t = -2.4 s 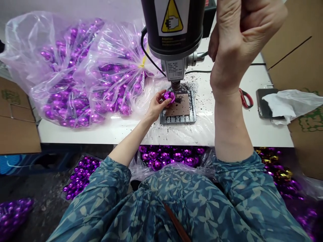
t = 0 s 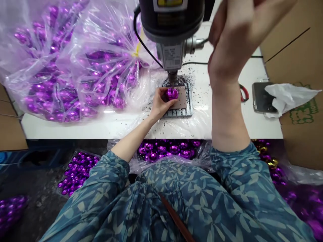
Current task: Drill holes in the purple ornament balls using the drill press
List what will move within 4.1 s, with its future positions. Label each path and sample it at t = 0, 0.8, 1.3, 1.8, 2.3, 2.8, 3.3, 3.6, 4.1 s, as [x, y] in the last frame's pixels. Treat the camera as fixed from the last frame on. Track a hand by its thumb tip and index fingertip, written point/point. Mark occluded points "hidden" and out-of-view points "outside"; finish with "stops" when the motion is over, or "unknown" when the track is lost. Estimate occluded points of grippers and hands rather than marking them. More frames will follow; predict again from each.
purple ornament ball: hidden hidden [135, 66] [147, 81] [159, 93] [167, 89] [175, 93] stops
drill press lever with red knob: hidden hidden [208, 28] [208, 25] [209, 27] [210, 29] [210, 32] [208, 36] [206, 49]
left hand: [178, 99]/[168, 88] [156, 131]/[162, 133] [138, 79]/[139, 75] [141, 72]/[145, 73] [156, 86]/[157, 88] [168, 90]/[163, 86] [178, 100]/[172, 89] stops

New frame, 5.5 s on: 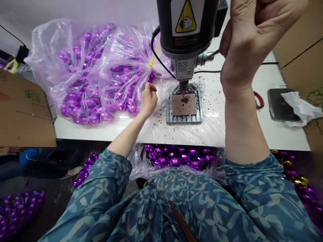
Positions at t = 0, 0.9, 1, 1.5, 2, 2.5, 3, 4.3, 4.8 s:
purple ornament ball: hidden [155, 80] [158, 83] [170, 100] [179, 97] [183, 101] [184, 101] [183, 101] hidden
left hand: [156, 91]/[158, 90] [157, 78]/[154, 74] [154, 78]/[155, 76] [165, 93]/[167, 92] [180, 102]/[176, 92] [186, 108]/[181, 96] [187, 108]/[180, 97] [186, 107]/[180, 97] [199, 169]/[204, 159]
right hand: outside/[249, 19] outside outside outside/[226, 9] outside/[235, 26] outside/[228, 19] [243, 0]/[224, 8] outside unknown

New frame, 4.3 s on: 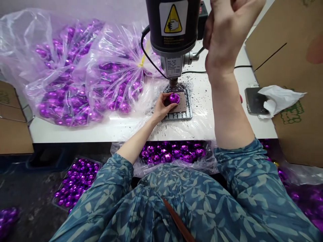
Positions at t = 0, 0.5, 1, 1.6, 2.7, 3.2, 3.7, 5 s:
purple ornament ball: hidden hidden hidden [147, 82] [171, 96] [175, 100] [175, 99] [168, 106]
left hand: [177, 105]/[171, 95] [190, 162]/[195, 153] [155, 101]/[160, 99] [151, 80]/[150, 77] [172, 100]/[168, 90] [177, 107]/[173, 94] [177, 106]/[172, 95] [172, 114]/[168, 101]

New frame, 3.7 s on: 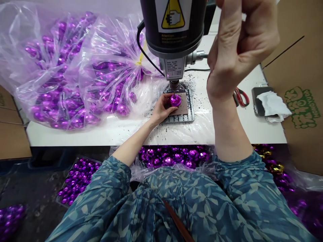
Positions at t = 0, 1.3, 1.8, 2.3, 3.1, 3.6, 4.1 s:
purple ornament ball: [176, 100] [168, 108] hidden hidden hidden hidden hidden
purple ornament ball: hidden hidden hidden hidden [147, 84] [160, 102] [166, 96]
drill press lever with red knob: [207, 56] hidden hidden hidden [207, 43] [207, 46] [207, 49]
left hand: [178, 108]/[173, 95] [172, 118]/[168, 104] [187, 173]/[195, 163] [148, 80]/[148, 80] [142, 80]/[148, 81] [152, 96]/[158, 94] [165, 98]/[163, 89]

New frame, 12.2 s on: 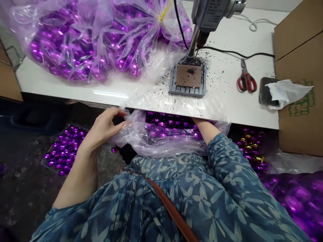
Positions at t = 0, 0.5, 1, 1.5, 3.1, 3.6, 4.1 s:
yellow-tied plastic bag of purple balls: [93, 37] [93, 37] [93, 37] [93, 37] outside outside outside
open clear plastic bag of purple balls: [169, 132] [173, 132] [171, 133] [177, 137] [163, 130] stops
left hand: [133, 122]/[128, 118] [149, 149]/[152, 150] [156, 144]/[157, 143] [153, 156]/[143, 155] unknown

